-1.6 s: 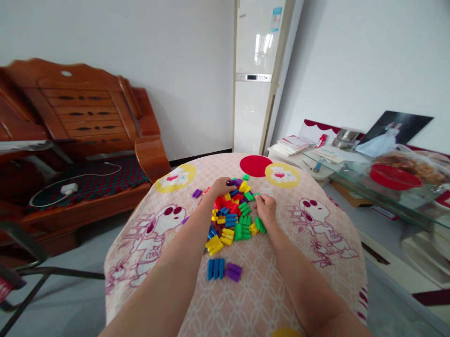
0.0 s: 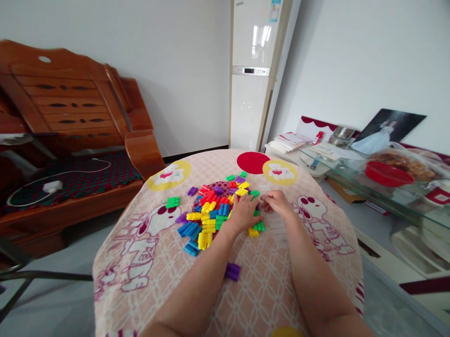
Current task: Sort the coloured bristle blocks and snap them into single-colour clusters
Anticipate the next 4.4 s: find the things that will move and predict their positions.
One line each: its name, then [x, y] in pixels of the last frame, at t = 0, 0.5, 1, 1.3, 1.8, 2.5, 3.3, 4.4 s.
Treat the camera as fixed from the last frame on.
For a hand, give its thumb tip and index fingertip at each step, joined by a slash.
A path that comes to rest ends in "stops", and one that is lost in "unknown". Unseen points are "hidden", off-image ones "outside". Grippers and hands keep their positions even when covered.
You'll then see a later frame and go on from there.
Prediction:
green bristle block: hidden [249, 215] [283, 188] [304, 194] stops
green bristle block: hidden [238, 226] [238, 226] [238, 226] [236, 227] [275, 209] [309, 193] hidden
left hand: [261, 218]/[261, 204] [226, 201]/[230, 195] [229, 201]/[232, 196] [229, 201]/[232, 195] [229, 201]/[232, 195] [230, 200]/[232, 195] [230, 200]/[232, 195] [227, 196]/[230, 193]
right hand: [261, 199]/[261, 202] [251, 211]/[251, 209] [286, 189]/[286, 190] [307, 192]/[309, 190] [238, 232]/[244, 226] unknown

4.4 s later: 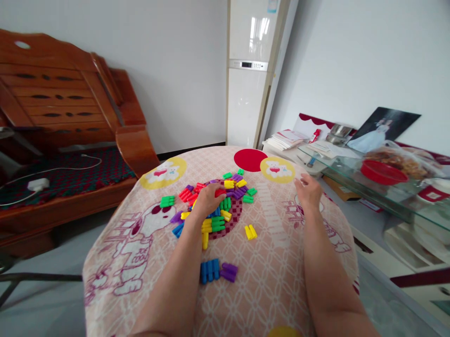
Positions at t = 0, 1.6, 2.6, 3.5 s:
green bristle block: [167, 201] [286, 184] hidden hidden
green bristle block: [226, 203] [226, 203] [226, 203] [239, 209]
left hand: [225, 195]/[227, 191] [236, 189]/[238, 185] [214, 189]/[218, 187] [234, 211]/[238, 207]
right hand: [295, 181]/[299, 176] [289, 187]/[288, 190] [272, 189]/[270, 192] [249, 204]/[249, 204]

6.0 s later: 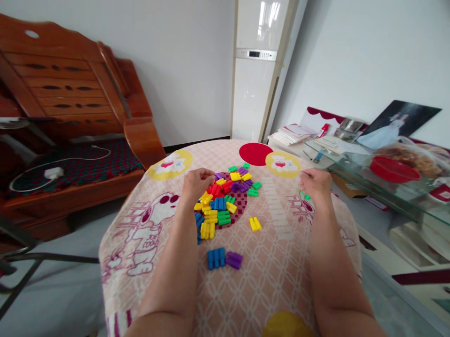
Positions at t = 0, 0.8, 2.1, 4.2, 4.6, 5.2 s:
green bristle block: [231, 207] [230, 203] [303, 187] hidden hidden hidden
green bristle block: [224, 217] [224, 217] [224, 217] [312, 196] hidden hidden
right hand: [301, 174]/[297, 174] [234, 208]/[225, 201] [310, 188]/[306, 185] [319, 196]/[315, 198] [309, 179]/[306, 180] [231, 167]/[228, 165]

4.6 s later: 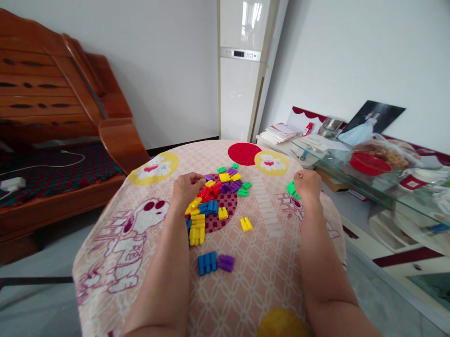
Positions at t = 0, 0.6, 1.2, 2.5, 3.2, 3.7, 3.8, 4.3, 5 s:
green bristle block: [222, 170] [218, 172] [228, 199] [292, 190] hidden hidden hidden hidden hidden
green bristle block: [247, 185] [247, 185] [247, 185] [247, 185] [262, 191] [279, 193] [284, 188] [286, 190] hidden
green bristle block: [235, 166] [235, 166] [235, 166] [235, 166] [235, 166] [235, 166] [235, 166] [235, 166] [232, 174]
left hand: [204, 182]/[204, 181] [180, 180]/[184, 178] [188, 180]/[191, 179] stops
right hand: [296, 177]/[293, 178] [220, 169]/[216, 166] [232, 201]/[229, 197] [300, 194]/[296, 192] [264, 194]/[260, 192] [285, 192]/[281, 193] [290, 188]/[286, 188] [292, 186]/[291, 187] [238, 177]/[235, 177]

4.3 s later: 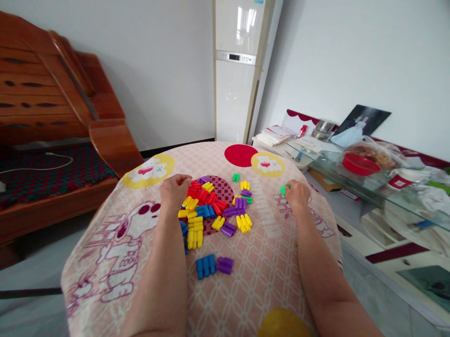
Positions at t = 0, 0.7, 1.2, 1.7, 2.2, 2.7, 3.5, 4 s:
green bristle block: [236, 177] [233, 177] [282, 187] [284, 190] hidden hidden hidden hidden
green bristle block: [248, 200] [248, 200] [248, 200] [248, 200] [249, 201] [290, 180] hidden hidden
yellow bristle block: [245, 185] [245, 185] [245, 185] [245, 185] [245, 185] [245, 185] [245, 185] [258, 196]
left hand: [188, 181]/[190, 179] [187, 181]/[189, 180] [188, 181]/[190, 179] [189, 181]/[190, 179] [186, 181]/[188, 179] [186, 181]/[188, 179] [182, 180]/[183, 178] [153, 179]/[157, 173]
right hand: [288, 186]/[287, 187] [235, 179]/[232, 178] [285, 182]/[281, 180] [289, 191]/[286, 191] [248, 206]/[246, 201] [294, 179]/[293, 183] [305, 177]/[304, 181] [256, 197]/[255, 190]

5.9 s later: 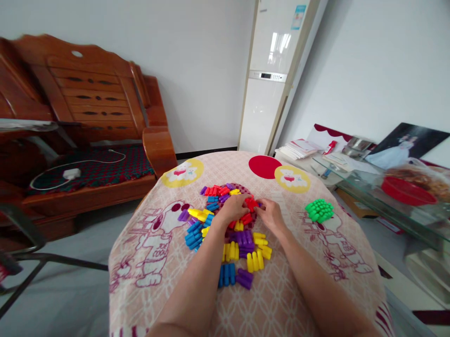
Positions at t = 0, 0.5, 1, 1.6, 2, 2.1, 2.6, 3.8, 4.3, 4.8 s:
red bristle block: [253, 203] [284, 197] stops
red bristle block: hidden [252, 199] [251, 198] [257, 196] [266, 194] [268, 193] [291, 197] [283, 195] stops
red bristle block: hidden hidden hidden hidden hidden hidden [245, 217] [248, 213] [253, 204] [253, 200]
left hand: [247, 209]/[252, 198] [249, 205]/[255, 199] [243, 202]/[251, 194] [248, 200]/[256, 197] [257, 204]/[266, 197] [259, 206]/[268, 198] [248, 198]/[252, 192] [246, 218]/[250, 212] [252, 203]/[254, 200] [252, 198]/[256, 200]
right hand: [255, 206]/[253, 204] [284, 197]/[281, 193] [280, 200]/[277, 193] [271, 199]/[267, 193] [265, 200]/[261, 191] [268, 199]/[263, 191] [295, 197]/[290, 195] [292, 196]/[287, 186] [254, 209]/[249, 200] [258, 204]/[252, 202]

